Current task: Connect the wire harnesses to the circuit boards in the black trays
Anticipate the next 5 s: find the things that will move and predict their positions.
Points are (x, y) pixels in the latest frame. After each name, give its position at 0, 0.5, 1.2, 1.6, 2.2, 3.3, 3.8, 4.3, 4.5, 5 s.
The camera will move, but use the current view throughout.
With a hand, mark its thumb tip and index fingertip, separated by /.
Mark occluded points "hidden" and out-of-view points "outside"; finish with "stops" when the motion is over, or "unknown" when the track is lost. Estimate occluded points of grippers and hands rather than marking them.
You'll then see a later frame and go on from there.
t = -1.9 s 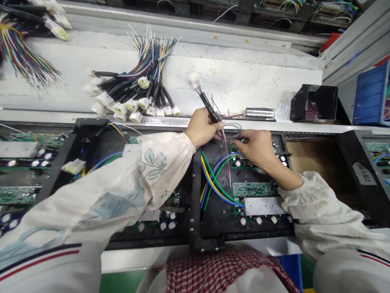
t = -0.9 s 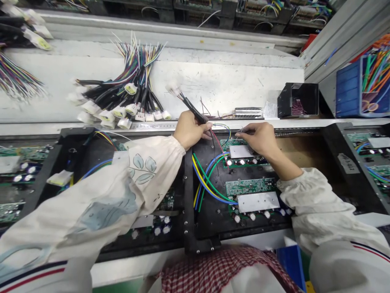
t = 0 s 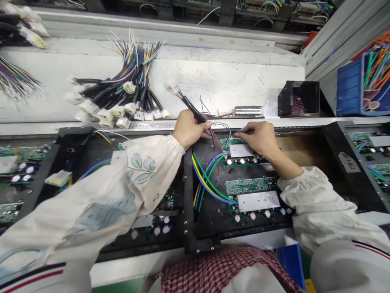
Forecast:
black-sleeved wire harness with white connector: (199, 116) (196, 115) (198, 118) (198, 117) (196, 119) (200, 150) stops
black-sleeved wire harness with white connector: hidden hidden hidden hidden hidden hidden (152, 72) (153, 165) (211, 180) (210, 185)
left hand: (211, 124)/(210, 122) (210, 122)/(210, 121) (211, 127)/(208, 124) (211, 126)/(208, 124) (212, 126)/(208, 125) (192, 124)/(199, 127) (152, 75)/(157, 70) (183, 188)/(173, 170) (231, 201)/(220, 182) (227, 203)/(218, 186)
right hand: (236, 133)/(238, 134) (226, 152)/(227, 153) (222, 140)/(224, 139) (222, 141)/(224, 139) (220, 149)/(221, 149) (237, 223)/(232, 212) (202, 260)/(205, 241) (217, 244)/(213, 222) (229, 216)/(232, 216) (240, 224)/(244, 226)

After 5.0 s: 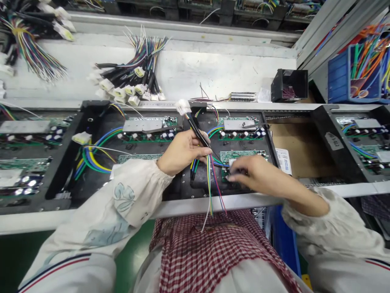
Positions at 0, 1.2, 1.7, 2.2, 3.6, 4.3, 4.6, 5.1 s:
black-sleeved wire harness with white connector: (201, 138) (190, 135) stops
left hand: (215, 151)/(208, 141) (208, 143)/(196, 137) (209, 139)/(196, 136) (210, 141)/(198, 137) (212, 140)/(200, 137) (213, 138)/(199, 138) (217, 137)/(199, 138) (213, 138)/(199, 137)
right hand: (227, 175)/(231, 178) (222, 153)/(222, 153) (221, 169)/(220, 170) (222, 157)/(221, 156) (220, 157)/(222, 157) (237, 146)/(237, 145) (238, 146)/(238, 145) (236, 161)/(235, 158)

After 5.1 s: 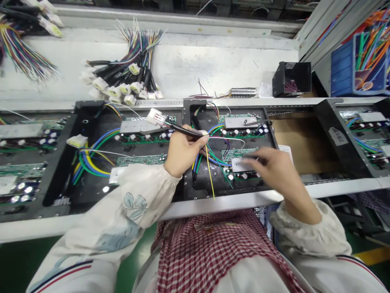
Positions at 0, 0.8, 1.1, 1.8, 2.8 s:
black-sleeved wire harness with white connector: (189, 133) (191, 141) (191, 140) (195, 145) (206, 167)
left hand: (215, 138)/(199, 137) (213, 142)/(202, 142) (212, 141)/(201, 141) (210, 146)/(204, 148) (211, 166)/(211, 172)
right hand: (238, 160)/(237, 157) (223, 152)/(224, 153) (223, 169)/(225, 168) (222, 151)/(222, 151) (337, 142)/(353, 147)

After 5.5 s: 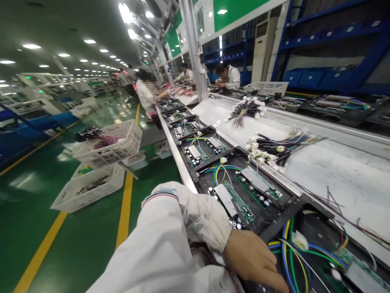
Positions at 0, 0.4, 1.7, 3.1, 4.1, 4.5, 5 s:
black-sleeved wire harness with white connector: (305, 218) (305, 218) (266, 166) (236, 146) stops
black-sleeved wire harness with white connector: hidden (270, 245) (227, 192) (206, 161) (212, 162) hidden hidden
black tray with two circuit boards: (323, 260) (323, 260) (275, 244) (227, 181) (223, 178) stops
left hand: (267, 283)/(271, 292) (279, 218)/(276, 211) (246, 172)/(245, 167) (229, 161)/(228, 159) (259, 154)/(254, 156) outside (322, 259)/(328, 258)

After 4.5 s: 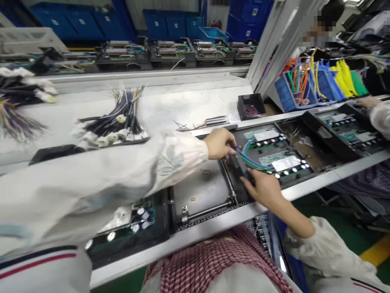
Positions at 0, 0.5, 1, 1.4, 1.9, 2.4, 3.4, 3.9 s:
black tray with two circuit boards: (268, 159) (217, 171) stops
left hand: (232, 153)/(235, 153) (198, 162)/(198, 159) (201, 144)/(200, 144) (201, 131)/(204, 133) (204, 142)/(207, 142) (202, 141)/(205, 143) (201, 142)/(204, 138) (199, 142)/(203, 138)
right hand: (244, 177)/(248, 172) (228, 161)/(234, 162) (235, 139)/(241, 146) (209, 135)/(212, 142) (210, 140)/(207, 140) stops

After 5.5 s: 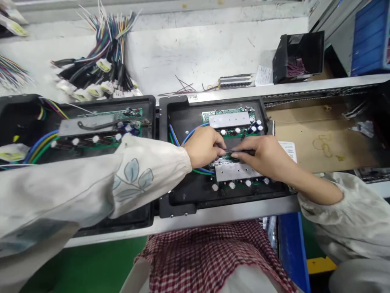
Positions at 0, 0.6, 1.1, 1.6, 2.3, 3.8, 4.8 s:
black hinged clamp arm: hidden hidden hidden hidden hidden (255, 146) (250, 171)
black hinged clamp arm: (270, 128) (270, 128) (270, 128) (270, 128) (270, 128) hidden (244, 122)
left hand: (223, 153)/(226, 155) (216, 157)/(223, 153) (216, 157)/(223, 148) (220, 155)/(230, 143) (219, 155)/(230, 144) (223, 163)/(227, 119) (230, 174)/(226, 140)
right hand: (233, 155)/(229, 156) (231, 154)/(228, 154) (231, 156)/(228, 155) (235, 156)/(230, 158) (234, 156)/(227, 159) (265, 146)/(273, 144) (240, 121)/(248, 128)

